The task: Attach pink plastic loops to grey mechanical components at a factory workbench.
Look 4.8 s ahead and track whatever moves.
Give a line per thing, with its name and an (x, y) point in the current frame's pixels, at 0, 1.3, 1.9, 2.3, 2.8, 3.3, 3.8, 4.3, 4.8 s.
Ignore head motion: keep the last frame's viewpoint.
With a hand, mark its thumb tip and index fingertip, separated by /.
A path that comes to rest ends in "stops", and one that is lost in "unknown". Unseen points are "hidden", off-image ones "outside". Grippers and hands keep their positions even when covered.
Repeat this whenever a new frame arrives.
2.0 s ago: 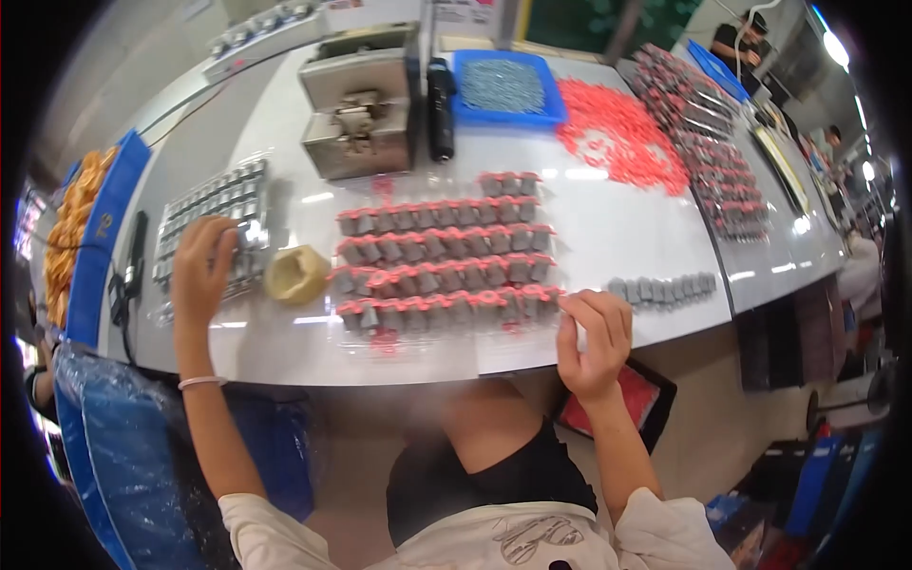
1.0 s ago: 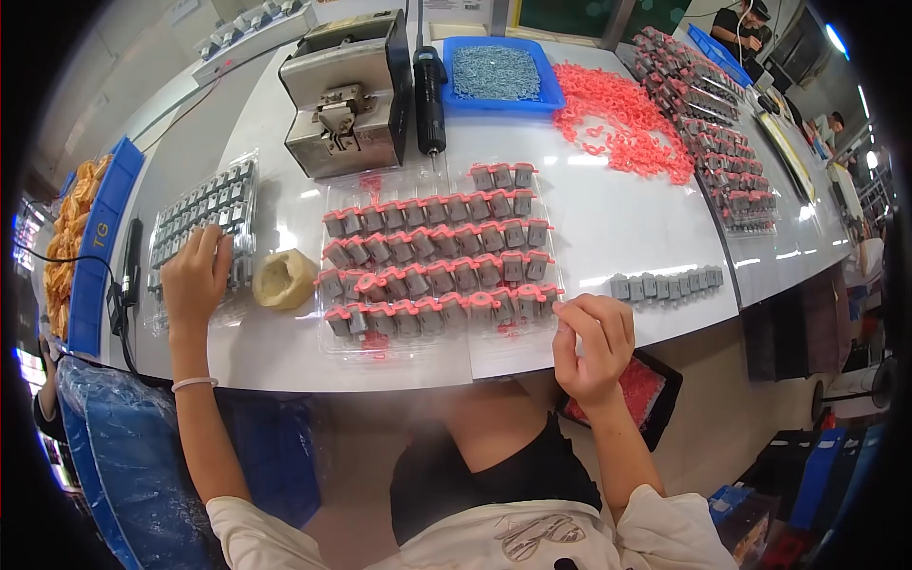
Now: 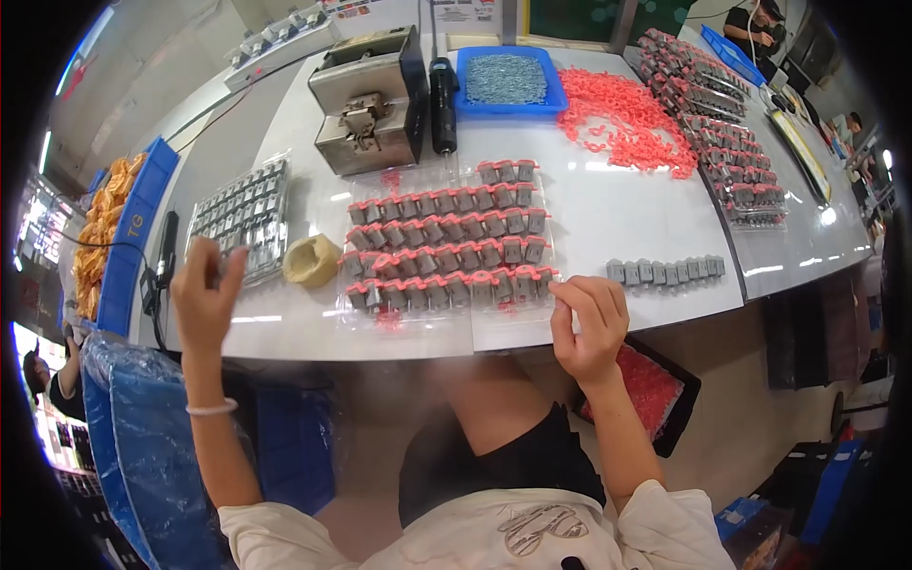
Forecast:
small bunch of grey motors: hidden (547, 406) (560, 426) (582, 419) (752, 285) (740, 264) (719, 268) stops
left hand: (243, 251)/(215, 273) (526, 410)/(520, 384) (532, 445)/(561, 410) (562, 454)/(562, 406) (536, 443)/(541, 425) (529, 451)/(538, 435) (475, 434)/(486, 423) (218, 244)/(209, 214) (222, 241)/(226, 231)
right hand: (566, 304)/(559, 287) (548, 417)/(550, 386) (550, 446)/(548, 414) (573, 438)/(568, 415) (743, 273)/(744, 259) (728, 257)/(731, 245) (730, 271)/(728, 246) (719, 288)/(724, 262) (711, 290)/(711, 273)

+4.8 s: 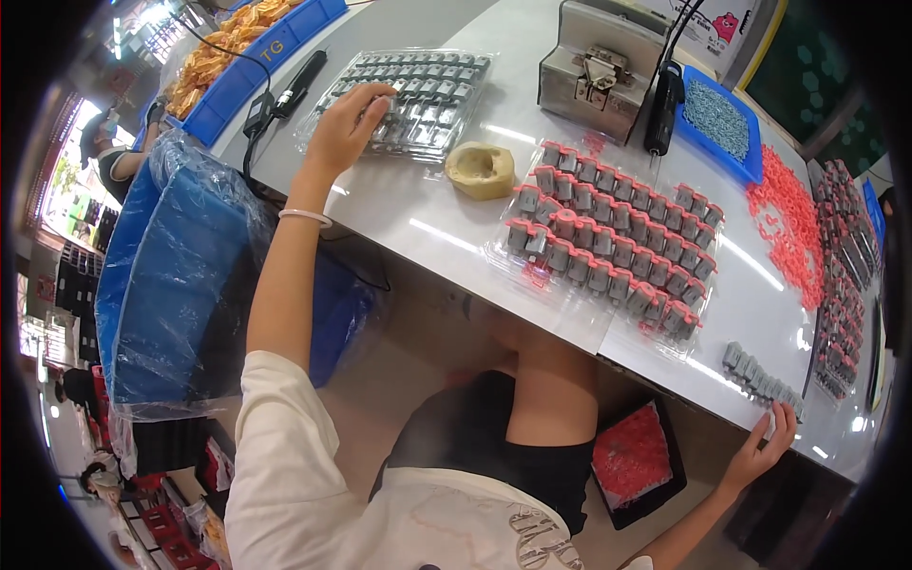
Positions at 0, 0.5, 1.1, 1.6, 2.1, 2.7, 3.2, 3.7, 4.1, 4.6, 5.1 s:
small grey motor: hidden hidden hidden (458, 313) (588, 456) (609, 452) (622, 462) (620, 455) (604, 449) (604, 435) (615, 440)
small grey motor: hidden hidden hidden (453, 288) (594, 432) (601, 433) (581, 422) (584, 425) (587, 430) (585, 427) (596, 434)
small grey motor: hidden hidden hidden (456, 257) (601, 409) (602, 414) (580, 401) (580, 405) (583, 411) (580, 410) (587, 417)
left hand: (382, 99)/(389, 92) (404, 93)/(390, 93) (407, 81)/(385, 92) (472, 179)/(465, 262) (611, 362)/(613, 413) (599, 379)/(630, 396) (567, 365)/(599, 383) (567, 375)/(603, 386) (577, 385)/(605, 394) (572, 384)/(600, 393) (589, 436)/(611, 378)
right hand: (770, 417)/(778, 403) (775, 427)/(785, 415) (773, 432)/(779, 421) (693, 419)/(696, 412) (569, 463)/(593, 447) (592, 451)/(615, 439) (596, 455)/(620, 445) (615, 452)/(622, 441) (602, 449)/(610, 445) (595, 445)/(605, 435) (609, 437)/(624, 435)

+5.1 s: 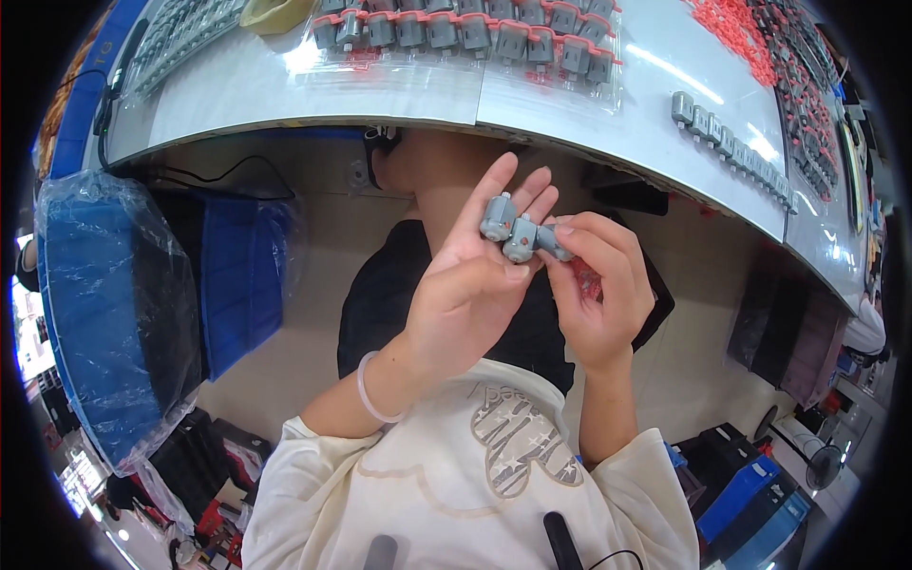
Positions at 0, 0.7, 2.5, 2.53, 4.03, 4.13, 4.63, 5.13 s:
small grey motor: (553, 242) (524, 258) (680, 105) (680, 105) (680, 105) (680, 105) hidden hidden
small grey motor: (520, 239) (500, 237) (470, 261) (471, 261) (670, 103) (670, 103) hidden hidden
small grey motor: (497, 218) (479, 220) (456, 243) (459, 243) (532, 259) (551, 258) (669, 91) (636, 76)
left hand: (504, 241)/(518, 161) (447, 192)/(500, 177) (442, 218)/(467, 224) (442, 219)/(468, 224) (461, 231)/(548, 214) (468, 229)/(554, 219) (479, 246)/(522, 229) (441, 219)/(469, 211)
right hand: (551, 246)/(565, 233) (525, 280)/(533, 252) (678, 178)/(673, 131) (652, 239)/(640, 190) (543, 305)/(541, 269) (562, 286)/(556, 257) (685, 112)/(671, 75) (656, 82)/(651, 66)

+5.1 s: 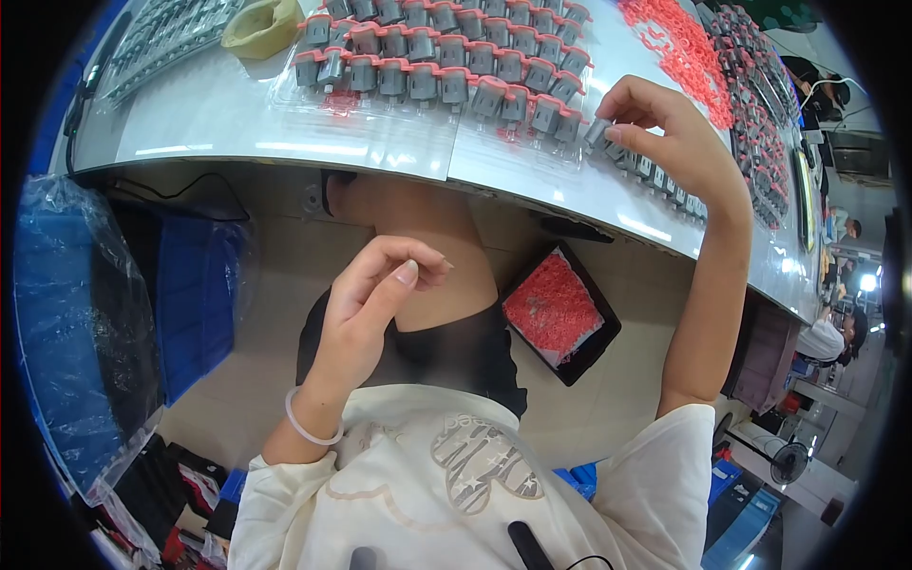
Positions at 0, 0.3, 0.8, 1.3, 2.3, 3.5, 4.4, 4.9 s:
left hand: (408, 269)/(433, 260) (413, 271)/(436, 264) (402, 267)/(423, 259) (221, 138)/(227, 114) (137, 30)/(140, 31) (142, 49)/(138, 35) (142, 53)/(133, 50) (141, 52)/(127, 49)
right hand: (616, 136)/(612, 120) (622, 143)/(615, 123) (614, 170)/(619, 138) (619, 172)/(627, 137) (646, 181)/(646, 165) unknown

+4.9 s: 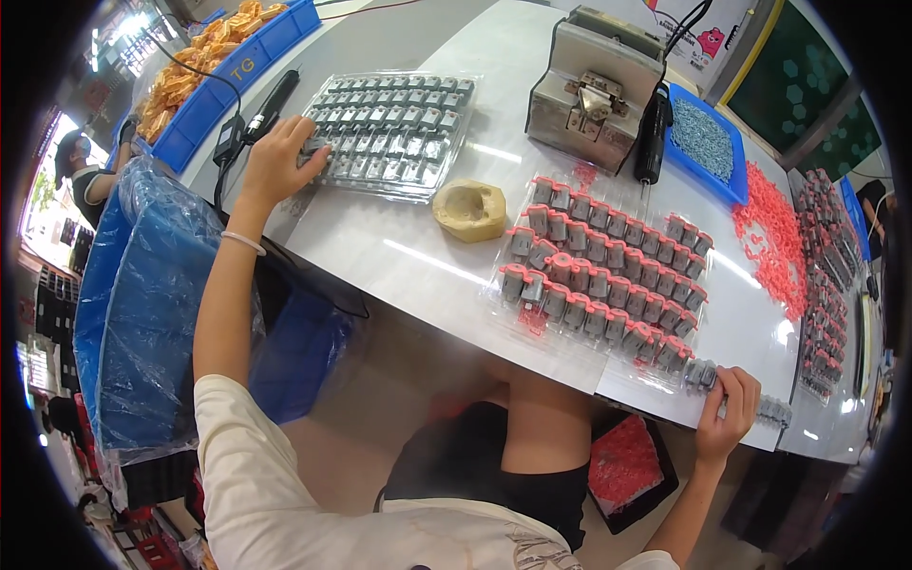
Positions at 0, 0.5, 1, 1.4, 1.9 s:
handful of grey motors: (309, 148) (312, 171) (317, 201) (572, 438) (601, 470)
small grey motor: hidden hidden hidden (605, 419) (722, 379)
left hand: (324, 147)/(309, 134) (326, 144)/(317, 132) (306, 156)/(330, 168) (597, 388)/(608, 414) (627, 424)/(626, 455)

